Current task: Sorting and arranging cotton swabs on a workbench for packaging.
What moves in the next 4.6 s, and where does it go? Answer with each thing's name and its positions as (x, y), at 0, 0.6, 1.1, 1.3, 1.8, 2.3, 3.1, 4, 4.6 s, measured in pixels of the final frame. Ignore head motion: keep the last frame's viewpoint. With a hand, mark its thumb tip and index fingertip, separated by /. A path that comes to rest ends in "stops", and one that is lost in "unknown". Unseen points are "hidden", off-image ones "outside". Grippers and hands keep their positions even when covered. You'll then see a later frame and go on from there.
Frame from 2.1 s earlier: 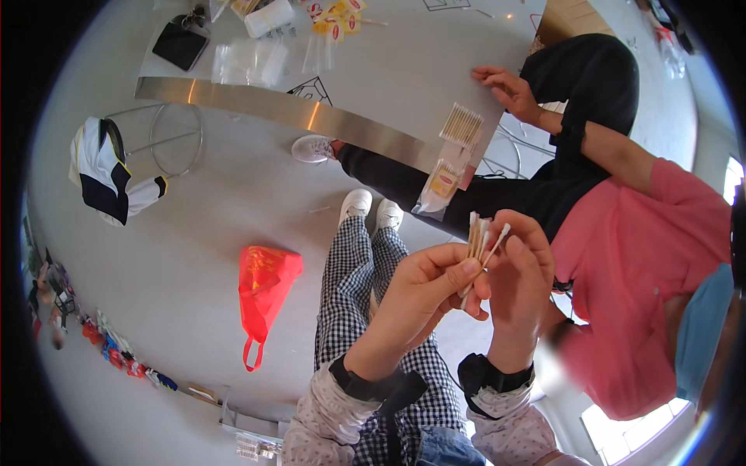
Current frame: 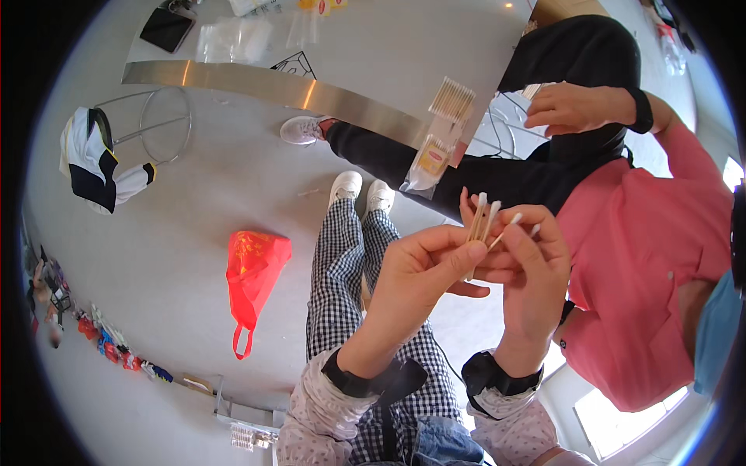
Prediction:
small bunch of cotton swabs: (479, 233) (448, 219) (446, 213) (456, 218) (482, 231) (428, 217) (456, 230) (464, 223) (475, 233)
left hand: (473, 240)/(490, 241) (446, 222)/(468, 223) (448, 218)/(467, 215) (454, 225)/(471, 222) (479, 250)/(485, 233) (433, 224)/(440, 214) (449, 238)/(472, 239) (457, 235)/(474, 233) (471, 246)/(486, 246)
right hand: (502, 230)/(506, 217) (557, 226)/(553, 216) (534, 238)/(535, 241) (558, 230)/(551, 232) (492, 231)/(494, 221) (518, 196)/(518, 198) (526, 216)/(514, 199) (501, 216)/(509, 188) (521, 204)/(508, 196)

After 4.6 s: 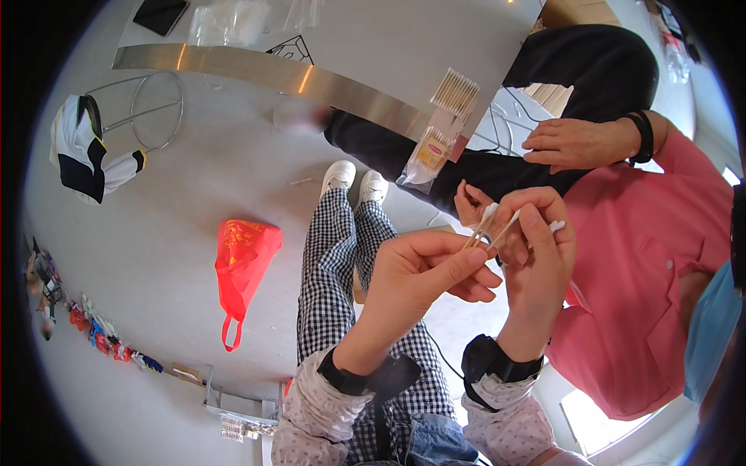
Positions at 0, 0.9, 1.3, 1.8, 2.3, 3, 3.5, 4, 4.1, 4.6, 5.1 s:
small bunch of cotton swabs: (478, 234) (480, 233) (481, 233) (471, 232) (447, 229) (459, 239) (462, 235) (472, 244) (473, 247) (489, 258) (494, 259)
left hand: (473, 248)/(488, 248) (474, 247)/(492, 254) (474, 248)/(492, 257) (467, 246)/(487, 254) (440, 242)/(465, 248) (457, 250)/(477, 260) (454, 252)/(461, 252) (457, 257)/(465, 264) (457, 252)/(467, 265) (458, 245)/(464, 225) (474, 245)/(474, 245)
right hand: (528, 207)/(515, 197) (530, 206)/(511, 203) (531, 202)/(517, 199) (519, 215)/(504, 204) (530, 222)/(506, 215) (511, 226)/(503, 226) (534, 222)/(522, 226) (477, 238)/(479, 237) (478, 236)/(479, 235) (471, 252)/(482, 255) (466, 257)/(475, 253)

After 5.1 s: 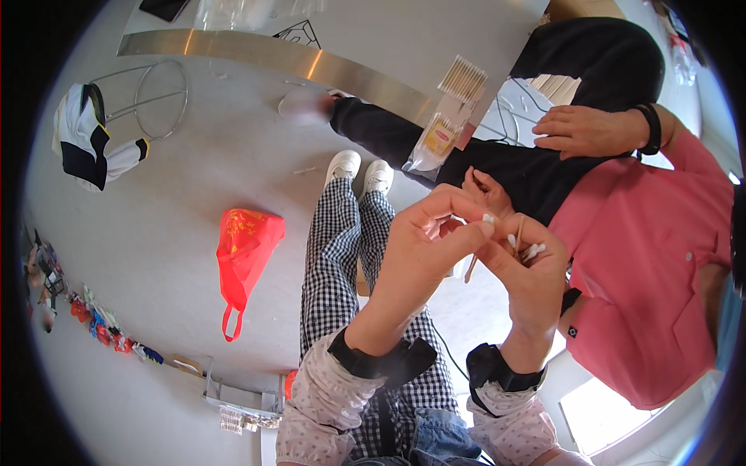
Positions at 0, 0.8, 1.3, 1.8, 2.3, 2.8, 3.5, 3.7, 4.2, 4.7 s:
small bunch of cotton swabs: (504, 242) (520, 260) (431, 300) (327, 423) (369, 421) (369, 401) (393, 412) (395, 418) (360, 403) (308, 391)
left hand: (484, 227)/(483, 227) (379, 270)/(387, 273) (356, 329)/(352, 328) (248, 336)/(259, 332) (236, 361)/(240, 365) (230, 333)/(222, 336) (300, 349)/(283, 339) (310, 362)/(292, 353) (336, 378)/(331, 364) (359, 369)/(357, 361)
right hand: (474, 240)/(484, 237) (526, 234)/(519, 257) (431, 283)/(408, 279) (315, 407)/(307, 411) (368, 419)/(359, 422) (370, 400)/(363, 401) (396, 411)/(390, 411) (397, 417)/(391, 418) (362, 403)/(358, 403) (314, 391)/(314, 391)

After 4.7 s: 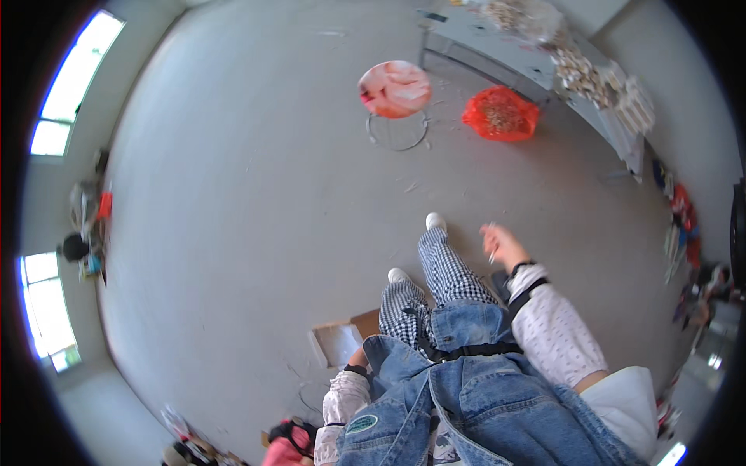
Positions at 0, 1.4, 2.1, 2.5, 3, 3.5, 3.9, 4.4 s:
left hand: (378, 350)/(380, 345) (397, 188)/(398, 193) (447, 87)/(425, 102) (405, 25)/(399, 24) (425, 87)/(424, 89) (431, 82)/(426, 85) (429, 74)/(425, 77) (451, 87)/(448, 88)
right hand: (485, 224)/(485, 227) (537, 260)/(533, 261) (562, 170)/(557, 175) (506, 115)/(501, 117) (475, 98)/(478, 98) (498, 116)/(506, 117) stops

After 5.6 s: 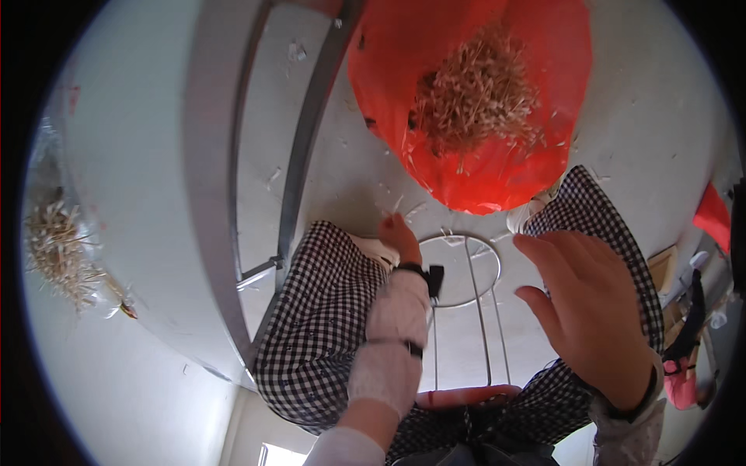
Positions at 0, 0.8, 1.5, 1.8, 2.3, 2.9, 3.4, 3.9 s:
red plastic bag of swabs: (472, 93) (462, 68) (481, 65) (469, 55) (464, 52) (478, 66) (463, 79) (510, 183)
left hand: (401, 210)/(399, 213) (517, 123)/(514, 95) (528, 154)/(534, 121) (484, 155)/(475, 126) (492, 184)/(480, 164) (451, 124)/(443, 113) (406, 177)/(388, 90) (393, 407)/(370, 393)
right hand: (532, 292)/(535, 242) (555, 183)/(559, 154) (662, 142)/(662, 131) (658, 125)/(656, 116) (522, 123)/(523, 118) (512, 82)/(498, 58) (507, 121)/(494, 98) (701, 284)/(711, 255)

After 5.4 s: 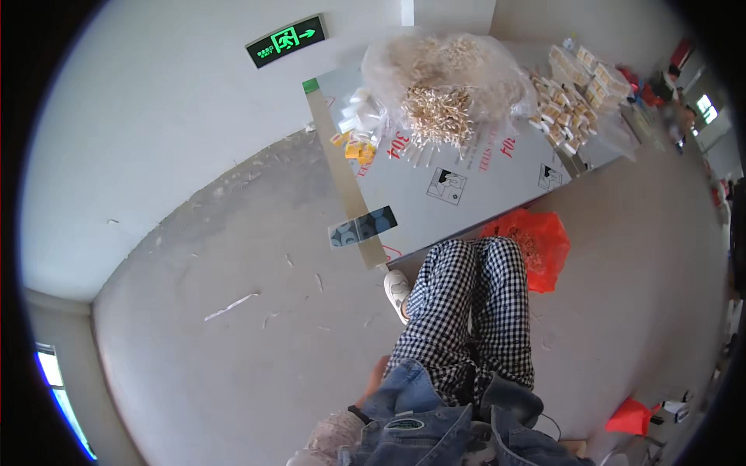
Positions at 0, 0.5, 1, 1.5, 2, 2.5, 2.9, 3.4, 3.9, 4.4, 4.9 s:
single cotton swab: hidden hidden hidden hidden hidden hidden (439, 102) (471, 155) hidden hidden hidden
left hand: (397, 367)/(392, 355) (403, 410)/(394, 402) (396, 442)/(388, 435) (380, 458)/(374, 453) (364, 410)/(361, 409) (383, 280)/(382, 275) (397, 238)/(398, 232) (399, 217)/(401, 210) (337, 263)/(335, 253) (364, 249)/(357, 220) (384, 217)/(375, 193)
right hand: (557, 382)/(556, 381) (546, 402)/(543, 402) (534, 416)/(530, 416) (525, 422)/(519, 423) (545, 291)/(545, 288) (447, 108)/(444, 104) (442, 107)/(438, 103) (484, 148)/(485, 142) (537, 214)/(537, 206) (400, 208)/(388, 198) (427, 158)/(410, 147)

